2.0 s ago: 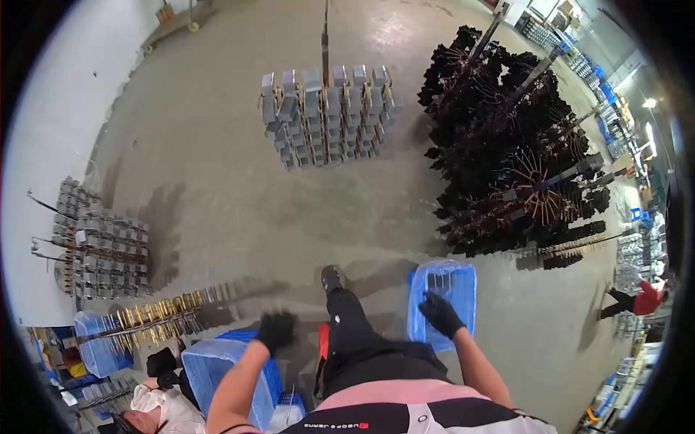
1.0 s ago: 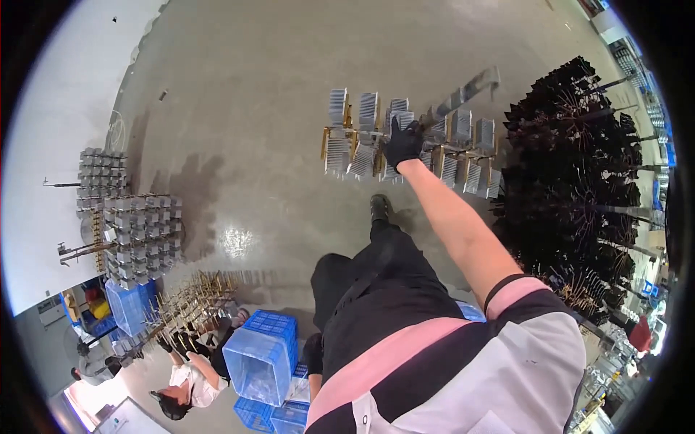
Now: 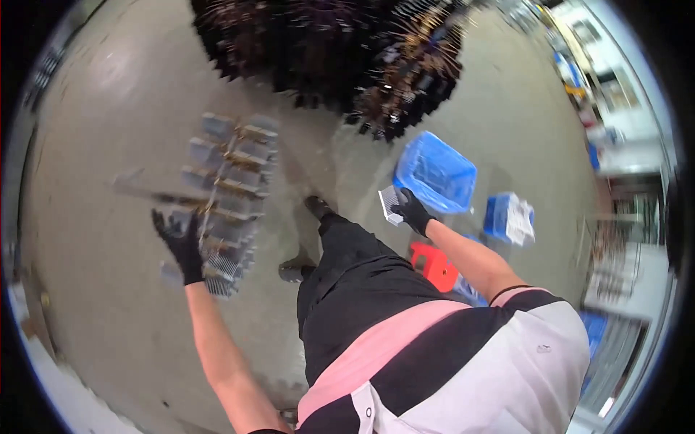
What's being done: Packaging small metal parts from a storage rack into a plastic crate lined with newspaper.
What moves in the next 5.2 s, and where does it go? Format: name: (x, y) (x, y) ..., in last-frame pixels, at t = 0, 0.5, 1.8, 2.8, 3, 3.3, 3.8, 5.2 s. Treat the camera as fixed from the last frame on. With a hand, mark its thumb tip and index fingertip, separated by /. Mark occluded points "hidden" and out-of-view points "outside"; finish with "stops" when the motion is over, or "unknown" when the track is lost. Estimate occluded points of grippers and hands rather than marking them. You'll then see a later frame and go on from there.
metal hanging rack with hooked pole: (213, 202) (213, 198) (377, 221) (379, 219) (371, 221) stops
finned aluminium heat sink: (391, 205) (414, 216) (455, 234) (463, 254) (471, 240) (491, 222) (502, 223) (389, 177)
finned aluminium heat sink: (219, 284) (213, 301) (377, 304) (391, 304) (382, 304) stops
finned aluminium heat sink: (224, 264) (220, 277) (386, 285) (397, 282) (387, 282) stops
finned aluminium heat sink: (229, 233) (224, 248) (389, 261) (399, 255) (387, 251) stops
finned aluminium heat sink: (236, 206) (232, 219) (396, 237) (406, 227) (394, 224) stops
finned aluminium heat sink: (243, 178) (241, 191) (403, 212) (411, 200) (401, 196) stops
finned aluminium heat sink: (252, 151) (253, 161) (414, 186) (421, 174) (414, 173) stops
finned aluminium heat sink: (260, 128) (266, 135) (422, 164) (426, 151) (419, 150) stops
left hand: (195, 212)/(163, 205) (171, 199)/(164, 199) (371, 240)/(372, 241) (389, 239)/(382, 238) (436, 272)/(429, 266) (473, 282)/(468, 278) (476, 290)/(472, 287) (405, 240)/(401, 233)
right hand: (393, 209)/(402, 190) (417, 209)/(422, 195) (464, 235)/(446, 218) (468, 272)/(463, 246) (479, 248)/(477, 229) (502, 228)/(493, 221) (511, 211)/(490, 210) (392, 177)/(390, 173)

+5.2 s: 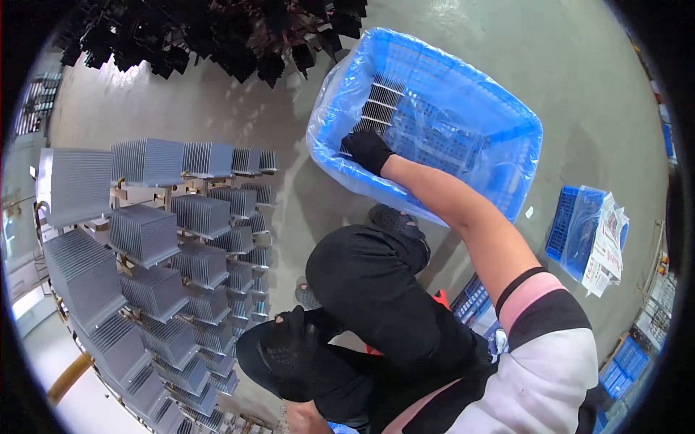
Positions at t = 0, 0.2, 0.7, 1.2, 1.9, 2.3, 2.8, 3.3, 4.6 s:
finned aluminium heat sink: outside outside outside outside (170, 403) (173, 413) (181, 428) (306, 372) (418, 101)
left hand: (308, 325)/(297, 310) (306, 325)/(298, 310) (303, 320)/(292, 308) outside (173, 416)/(177, 415) (186, 430)/(186, 425) outside/(183, 433) (344, 411)/(281, 415) (270, 354)/(244, 351)
right hand: (352, 148)/(349, 139) (355, 152)/(348, 140) (362, 146)/(350, 137) (232, 297)/(190, 275) (297, 426)/(274, 427) (316, 416)/(293, 416) (326, 429)/(300, 418) (351, 418)/(345, 349) (419, 98)/(418, 86)

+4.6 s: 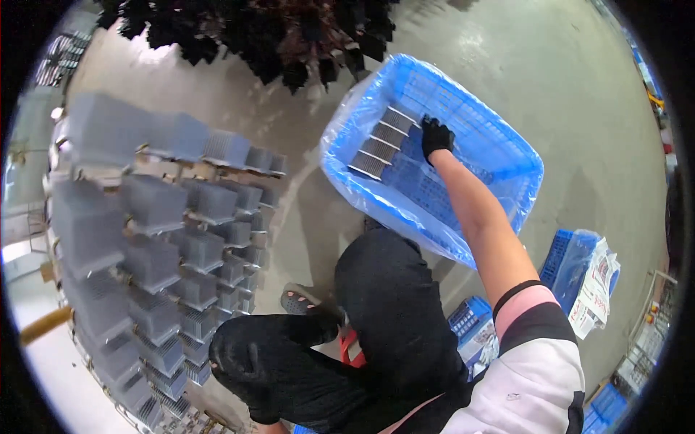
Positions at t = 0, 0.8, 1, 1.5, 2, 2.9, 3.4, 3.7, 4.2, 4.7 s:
finned aluminium heat sink: (136, 404) (136, 404) (136, 404) (133, 386) (141, 412) (441, 149) (413, 135) (406, 139) (404, 144) (401, 152)
left hand: (246, 356)/(220, 349) (154, 433)/(160, 429) (134, 407)/(140, 406) (141, 386)/(135, 384) (152, 414)/(142, 405) (237, 360)/(208, 361) (243, 352)/(218, 349) (246, 354)/(219, 348) (160, 405)/(151, 402) (112, 360)/(92, 352)
right hand: (423, 129)/(423, 118) (265, 333)/(238, 321) (274, 329)/(256, 316) (277, 308)/(256, 296) (275, 307)/(252, 295) (428, 159)/(431, 138) (412, 146)/(408, 128) (407, 145)/(404, 134) (314, 180)/(302, 156) (218, 394)/(191, 383)

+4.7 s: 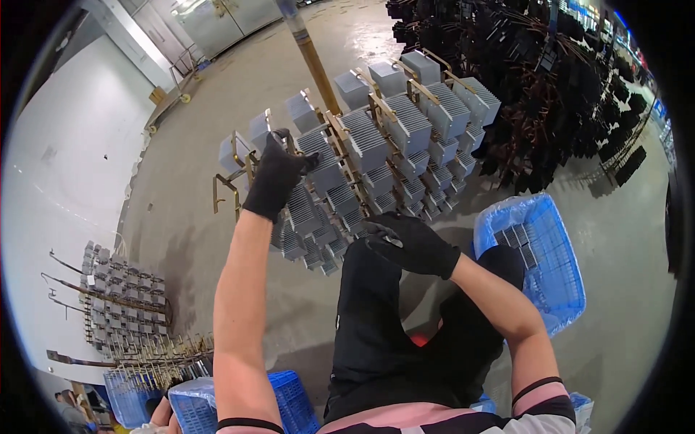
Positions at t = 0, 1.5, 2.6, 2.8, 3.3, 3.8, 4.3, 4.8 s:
finned aluminium heat sink: (320, 158) (460, 225) (512, 262) (510, 257) hidden hidden hidden hidden
left hand: (317, 154)/(288, 135) (462, 257)/(434, 198) (376, 250)/(373, 240) (373, 250)/(366, 242) (300, 206)/(271, 185) (345, 125)/(326, 110) (355, 123)/(347, 112) (360, 179)/(349, 156)
right hand: (376, 246)/(369, 222) (461, 265)/(487, 215) (512, 266)/(513, 253) (512, 262)/(513, 251) (486, 210)/(484, 193) (350, 160)/(359, 126) (366, 154)/(374, 130) (383, 167)/(396, 131)

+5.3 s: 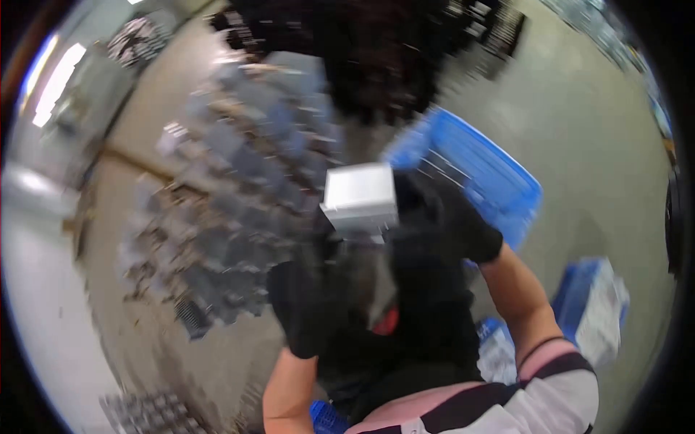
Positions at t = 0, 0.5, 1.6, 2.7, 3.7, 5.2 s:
finned aluminium heat sink: (361, 200) (452, 195) hidden hidden (446, 196) (446, 196)
finned aluminium heat sink: (246, 136) (246, 136) (246, 136) (283, 148) (432, 207) hidden
left hand: (335, 251)/(324, 229) (293, 287)/(282, 271) (254, 261)/(239, 247) (266, 238)/(261, 212) (296, 302)/(276, 285) (211, 352)/(205, 355)
right hand: (403, 227)/(399, 167) (452, 202)/(456, 188) (394, 151)/(390, 131) (296, 161)/(305, 110) (436, 215)/(435, 200) (293, 138)/(284, 105)

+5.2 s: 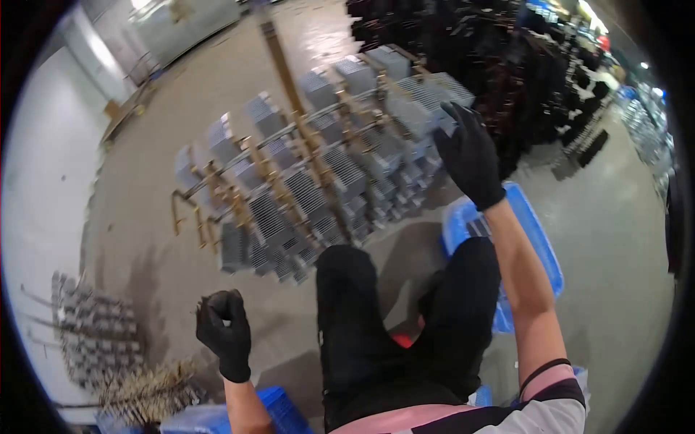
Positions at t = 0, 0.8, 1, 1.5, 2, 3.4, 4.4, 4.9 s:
finned aluminium heat sink: (418, 106) (413, 110) (423, 101) (434, 108) (527, 234) (513, 263) hidden hidden
finned aluminium heat sink: (450, 95) (450, 95) (450, 95) (450, 95) (450, 95) (450, 95) (456, 96) (467, 97)
left hand: (237, 291)/(228, 291) (420, 111)/(416, 112) (405, 107)/(409, 100) (402, 183)/(407, 155) (340, 271)/(330, 249) (356, 272)/(350, 257) (450, 97)/(445, 98) (458, 177)/(474, 154)
right hand: (435, 137)/(442, 108) (409, 126)/(408, 113) (410, 119)/(412, 99) (430, 124)/(447, 102) (526, 250)/(537, 239) (510, 270)/(516, 250) (442, 113)/(445, 103) (450, 113)/(479, 95)

